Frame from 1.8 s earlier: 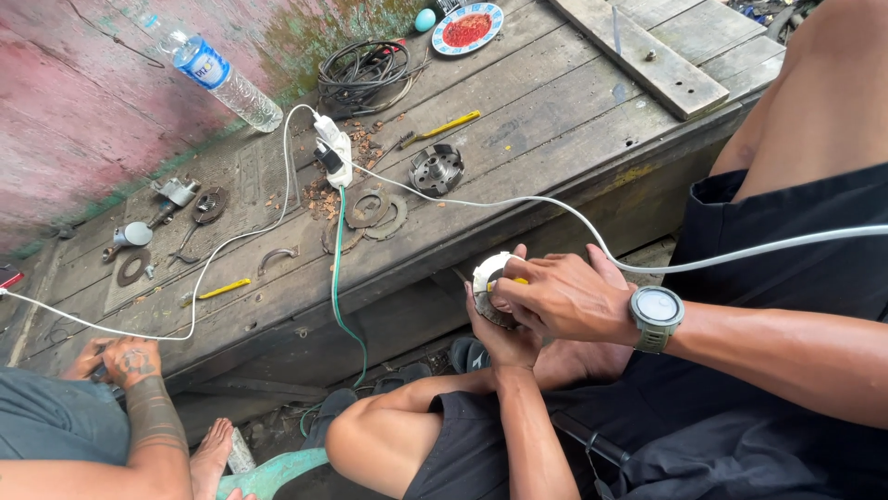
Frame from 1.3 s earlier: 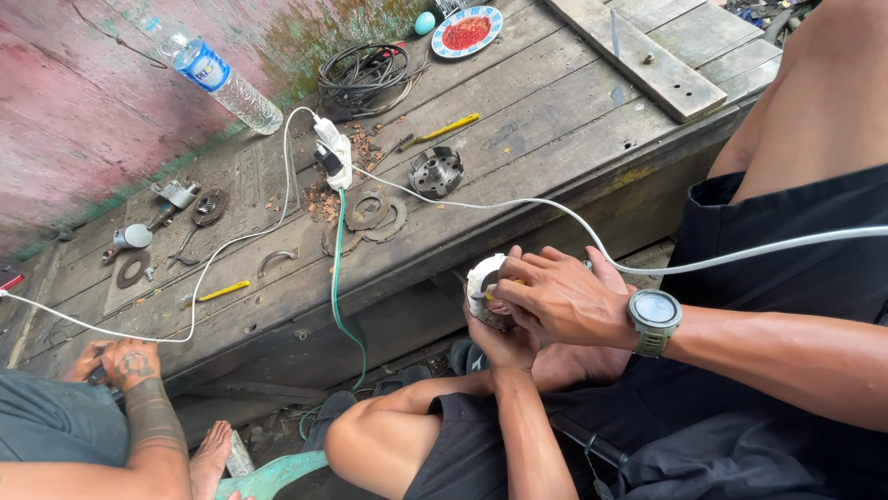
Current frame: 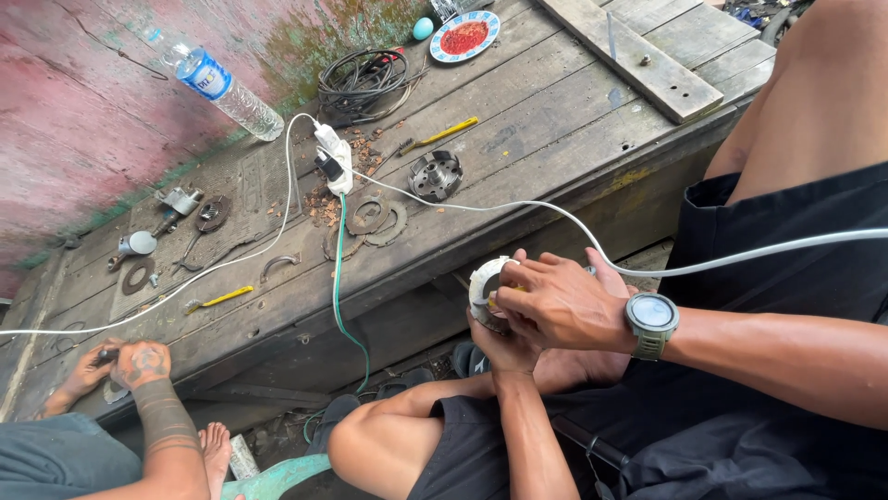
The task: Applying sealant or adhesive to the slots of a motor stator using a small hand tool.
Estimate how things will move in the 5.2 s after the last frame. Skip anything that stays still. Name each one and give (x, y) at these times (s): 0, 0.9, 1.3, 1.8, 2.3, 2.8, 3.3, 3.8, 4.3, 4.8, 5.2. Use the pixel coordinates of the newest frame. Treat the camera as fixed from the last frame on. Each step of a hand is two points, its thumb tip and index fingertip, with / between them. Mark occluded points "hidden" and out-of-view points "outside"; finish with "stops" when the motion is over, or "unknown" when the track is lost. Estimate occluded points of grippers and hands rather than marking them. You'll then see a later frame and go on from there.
yellow-handled blade tool: (501, 299) (500, 297) (502, 286) (504, 281) (501, 292) (501, 299) (502, 288) (502, 293) (503, 283) (503, 283) (501, 292)
left hand: (458, 283)/(498, 265) (455, 286)/(498, 270) (461, 297)/(498, 288) (462, 295)/(498, 285) (464, 297)/(499, 285) (463, 292)/(499, 278) (465, 292)/(500, 275) (465, 289)/(500, 270) (469, 291)/(501, 269) (472, 301)/(503, 279) (464, 299)/(495, 278)

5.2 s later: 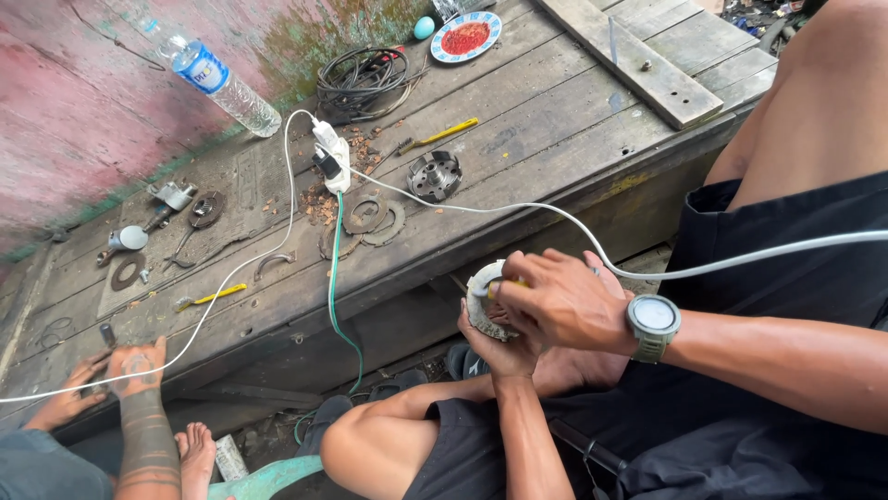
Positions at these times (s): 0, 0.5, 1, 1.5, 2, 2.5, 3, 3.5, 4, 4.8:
left hand: (462, 297)/(494, 276) (469, 300)/(498, 280) (474, 303)/(494, 288) (468, 300)/(495, 283) (467, 291)/(494, 277) (466, 294)/(495, 283) (461, 294)/(497, 279) (465, 303)/(503, 252) (466, 304)/(497, 271) (465, 308)/(497, 253)

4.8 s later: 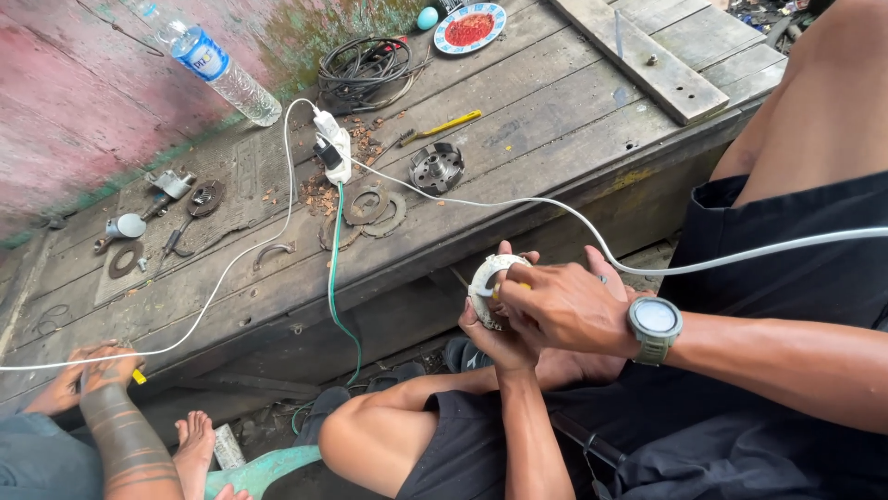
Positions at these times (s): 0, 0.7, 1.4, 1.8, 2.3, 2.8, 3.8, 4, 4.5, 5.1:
left hand: (466, 303)/(499, 249) (469, 298)/(502, 260) (474, 300)/(504, 264) (458, 292)/(500, 280) (470, 299)/(504, 268) (470, 300)/(494, 272) (464, 306)/(498, 255) (464, 299)/(497, 257) (467, 309)/(502, 251) (464, 299)/(496, 258)

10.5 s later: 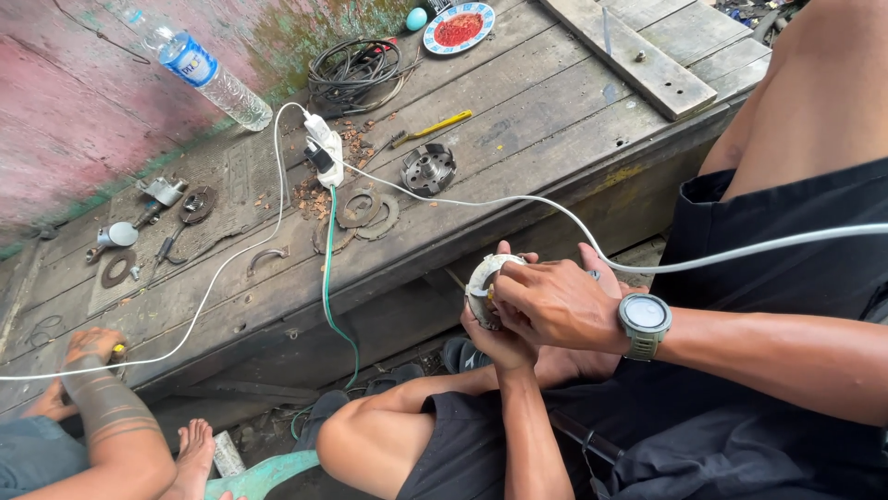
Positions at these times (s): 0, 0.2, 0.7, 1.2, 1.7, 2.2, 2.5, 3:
left hand: (462, 299)/(493, 256) (462, 299)/(490, 265) (460, 301)/(487, 253) (463, 300)/(486, 252) (466, 305)/(478, 250) (458, 303)/(475, 251) stops

